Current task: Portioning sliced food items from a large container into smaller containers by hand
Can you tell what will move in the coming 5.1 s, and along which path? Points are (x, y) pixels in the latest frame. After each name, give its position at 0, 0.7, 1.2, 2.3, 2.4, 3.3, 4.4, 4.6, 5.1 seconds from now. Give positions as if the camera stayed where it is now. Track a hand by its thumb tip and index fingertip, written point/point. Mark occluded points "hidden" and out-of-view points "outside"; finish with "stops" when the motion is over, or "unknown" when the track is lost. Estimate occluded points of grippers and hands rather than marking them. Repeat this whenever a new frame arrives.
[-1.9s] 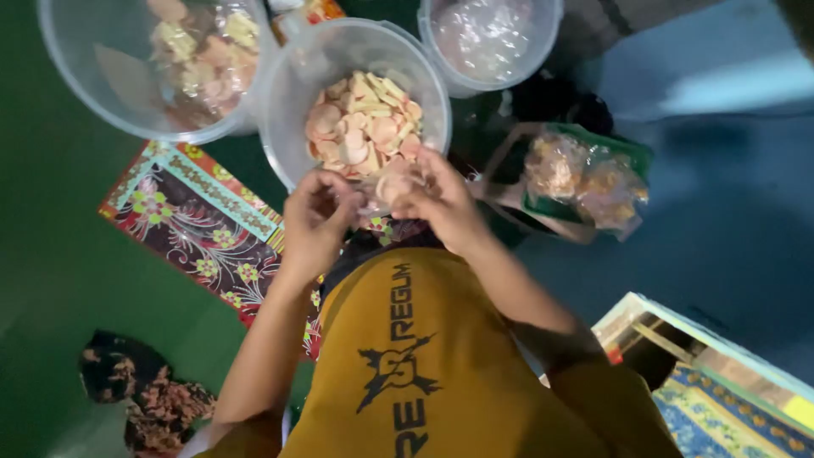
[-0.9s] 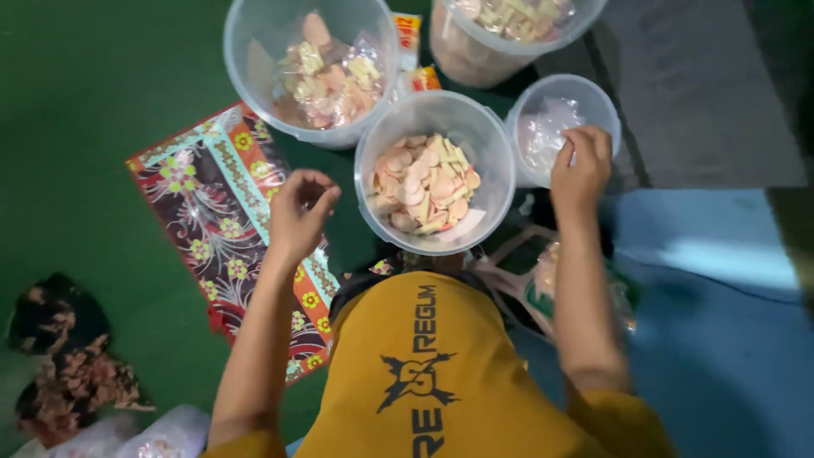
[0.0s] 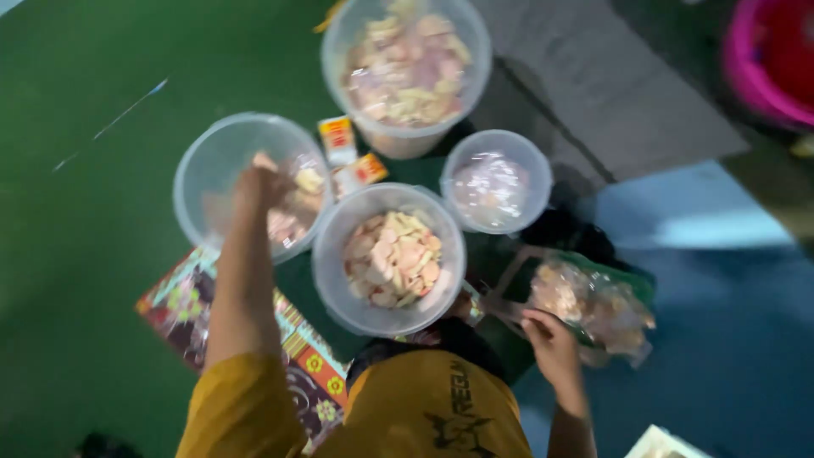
small clear zip bag for sliced food: (280, 191) (345, 278) (404, 288) (402, 292) (399, 295) (455, 227) (492, 186) (492, 181) (412, 273)
left hand: (293, 186)/(268, 174) (347, 280)/(339, 277) (390, 314)/(387, 312) (386, 306)/(375, 303) (392, 305)/(376, 301) (335, 314)/(326, 309) (349, 298)/(340, 294) (342, 305)/(335, 301) (414, 283)/(400, 259)
right hand: (526, 321)/(523, 315) (388, 320)/(386, 263) (423, 280)/(416, 264) (410, 295)/(418, 254) (401, 293)/(402, 275) (473, 213)/(473, 205) (495, 190)/(497, 189) (499, 177)/(503, 174) (421, 267)/(416, 259)

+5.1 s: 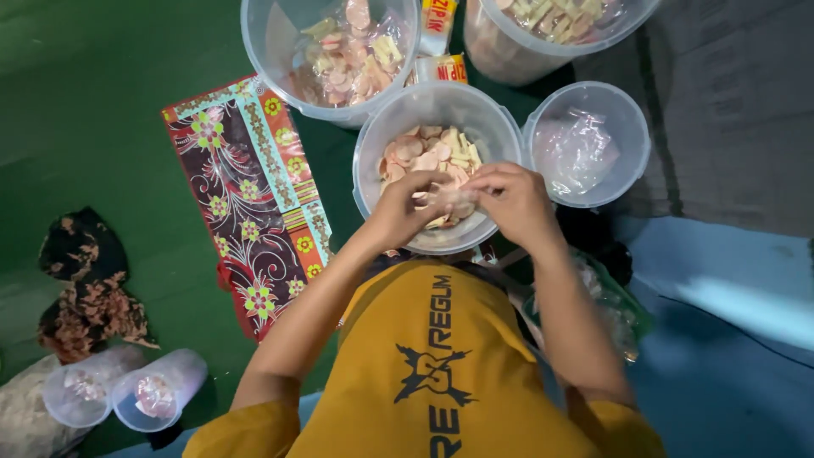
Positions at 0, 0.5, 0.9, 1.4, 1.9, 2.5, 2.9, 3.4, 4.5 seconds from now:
small clear zip bag for sliced food: (454, 197) (444, 194) (443, 191) (488, 166) (590, 162) hidden hidden hidden hidden
small clear zip bag for sliced food: hidden hidden hidden hidden hidden hidden (331, 58) (346, 34) (477, 230)
left hand: (451, 207)/(448, 177) (434, 192)/(429, 195) (433, 191)/(430, 187) (449, 187)/(445, 155) (430, 184)/(446, 168) (402, 144)/(415, 118) (321, 61)/(324, 60) (336, 55)/(338, 20) (460, 226)/(465, 221)
right hand: (466, 195)/(466, 185) (467, 183)/(455, 179) (459, 186)/(459, 182) (515, 167)/(509, 164) (560, 201)/(572, 188) (579, 182)/(604, 156) (551, 234)/(562, 229) (486, 217)/(505, 200) (493, 221)/(492, 206)

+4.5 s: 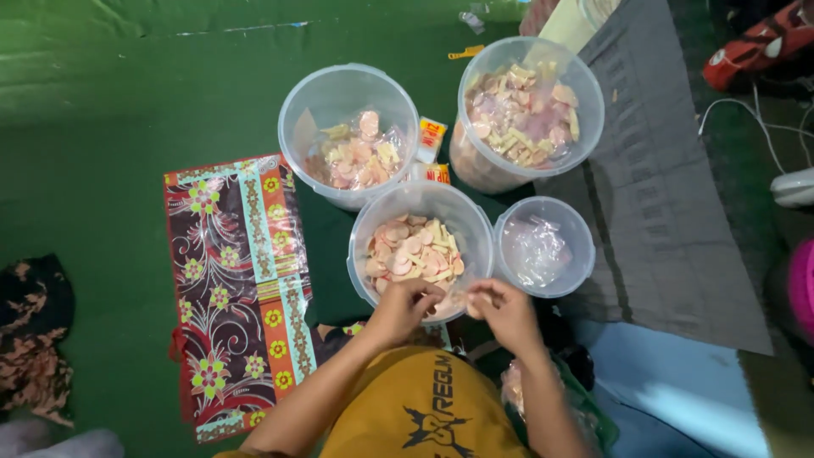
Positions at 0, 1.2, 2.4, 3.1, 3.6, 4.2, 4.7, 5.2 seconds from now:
small clear zip bag for sliced food: (455, 303) (423, 287) hidden hidden hidden hidden hidden hidden
small clear zip bag for sliced food: hidden hidden (349, 157) (392, 264) (400, 306) (452, 310) (423, 285) (451, 277)
left hand: (441, 296)/(445, 293) (405, 286)/(395, 278) (355, 161)/(350, 144) (389, 250)/(395, 248) (396, 308)/(390, 303) (443, 310)/(441, 315) (406, 288)/(406, 272) (400, 272)/(398, 271)
right hand: (469, 297)/(469, 284) (448, 284)/(450, 281) (496, 354)/(502, 348) (400, 291)/(418, 254) (412, 299)/(423, 280) (468, 328)/(467, 336) (453, 288)/(448, 282) (481, 288)/(487, 283)

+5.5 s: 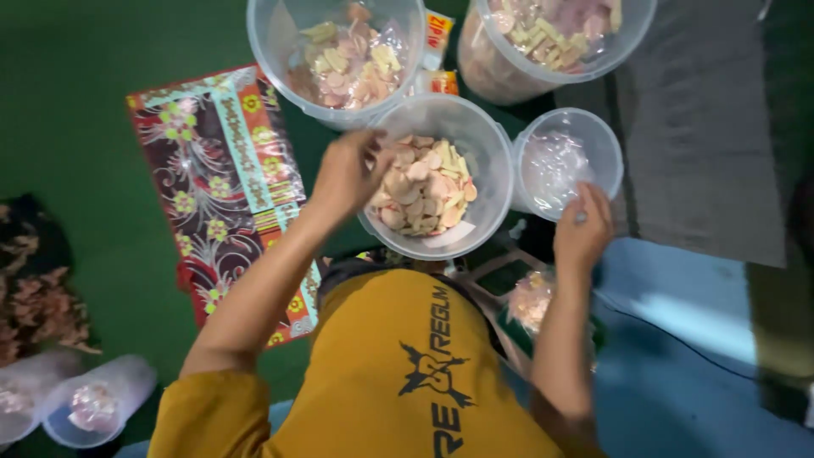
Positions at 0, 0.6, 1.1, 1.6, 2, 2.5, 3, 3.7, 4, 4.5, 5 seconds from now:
small clear zip bag for sliced food: hidden (339, 66) (387, 117) (408, 238) (434, 247) (440, 210) (432, 193) (454, 205) (446, 207) (447, 212) (571, 176)
left hand: (391, 158)/(386, 135) (343, 59)/(329, 59) (376, 123)/(377, 119) (413, 244)/(405, 240) (420, 243)/(417, 235) (422, 220)/(412, 212) (357, 219)/(353, 209) (341, 201)/(336, 197) (433, 215)/(439, 190) (439, 201)/(441, 203) (387, 145)/(391, 121)
right hand: (578, 205)/(579, 193) (558, 277)/(557, 271) (483, 243)/(489, 241) (416, 230)/(416, 235) (447, 247)/(455, 255) (464, 218)/(461, 223) (448, 194)/(456, 186) (462, 207)/(469, 196) (462, 213)/(464, 203) (455, 211)/(456, 207) (575, 188)/(589, 183)

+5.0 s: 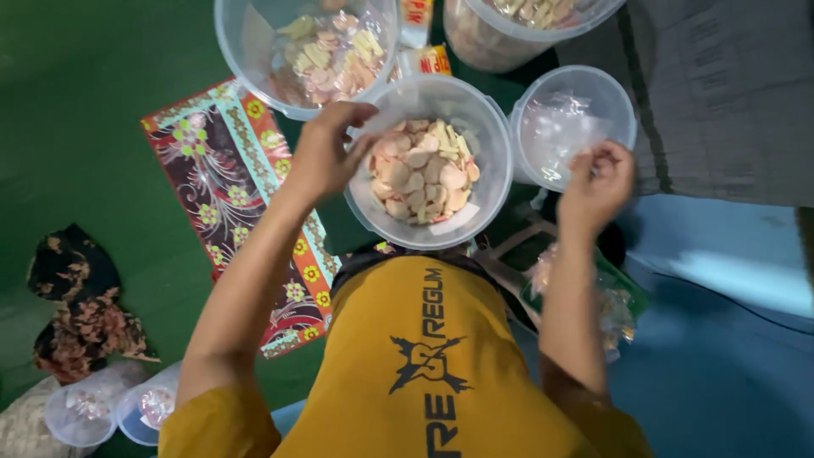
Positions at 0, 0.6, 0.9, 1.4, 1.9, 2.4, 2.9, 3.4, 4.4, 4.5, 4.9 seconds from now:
small clear zip bag for pink meat slices: hidden hidden (354, 81) (362, 74) (414, 194) (408, 173) (416, 200) (413, 206) (424, 186) (424, 187) (447, 158)
small clear zip bag for yellow food strips: hidden hidden hidden (365, 88) (404, 152) (438, 207) (440, 235) (431, 242) (446, 242) (451, 238) (499, 228)
small clear zip bag for sausage slices: hidden hidden hidden (368, 112) (406, 169) (438, 218) (466, 260) (464, 250) (460, 232) (461, 231) (512, 222)
left hand: (374, 136)/(375, 111) (345, 87)/(346, 46) (351, 84)/(347, 84) (343, 92)/(339, 84) (414, 202)/(409, 155) (378, 150)/(371, 140) (400, 196)/(397, 194) (415, 223)/(410, 216) (391, 200)/(372, 195) (393, 199)/(379, 196) (361, 197)/(351, 188)
right hand: (586, 153)/(601, 146) (553, 249)/(566, 243) (536, 268)/(543, 261) (435, 187)/(464, 142) (416, 198)/(423, 170) (459, 189)/(462, 191) (440, 201)/(444, 185) (410, 211)/(413, 204) (450, 194)/(454, 195) (454, 192)/(458, 191) (459, 160)/(460, 160)

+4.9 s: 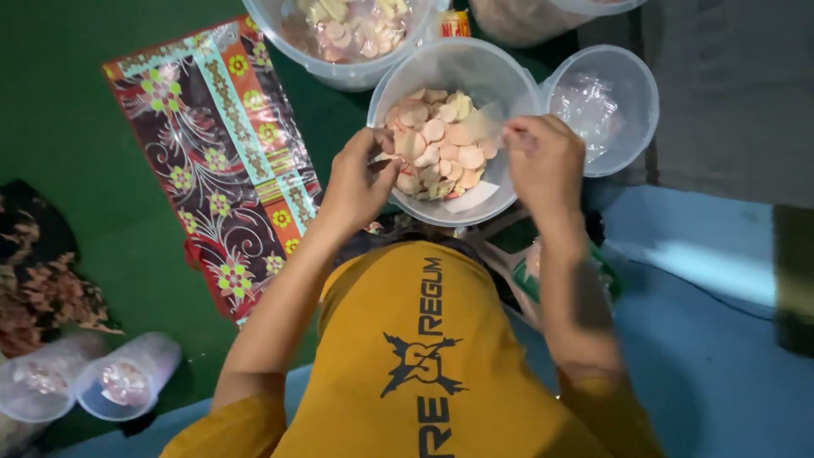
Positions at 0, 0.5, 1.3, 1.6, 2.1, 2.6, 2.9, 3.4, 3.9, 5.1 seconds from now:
small clear zip bag for pink meat slices: (485, 129) (587, 124) hidden hidden hidden hidden hidden hidden hidden hidden
small clear zip bag for yellow food strips: (525, 206) (579, 198) (484, 221) (439, 151) (452, 181) (469, 165) (478, 167) (488, 141) (583, 119) hidden
small clear zip bag for sausage slices: (544, 200) (600, 193) (553, 176) (533, 168) (513, 191) (495, 210) (508, 200) (514, 166) (594, 181) (483, 173)
left hand: (397, 163)/(387, 152) (405, 181)/(403, 173) (479, 199)/(479, 196) (443, 173)/(440, 174) (439, 176)/(434, 180) (453, 162)/(456, 151) (460, 162)/(455, 149) (408, 160)/(401, 149) (388, 171)/(384, 162) (459, 179)/(463, 176)
right hand: (504, 131)/(507, 130) (631, 161)/(617, 163) (474, 206)/(478, 192) (533, 150)/(542, 145) (466, 186)/(469, 182) (503, 172)/(502, 152) (510, 162)/(516, 157) (500, 142)/(507, 135) (622, 145)/(614, 157) (499, 181)/(503, 176)

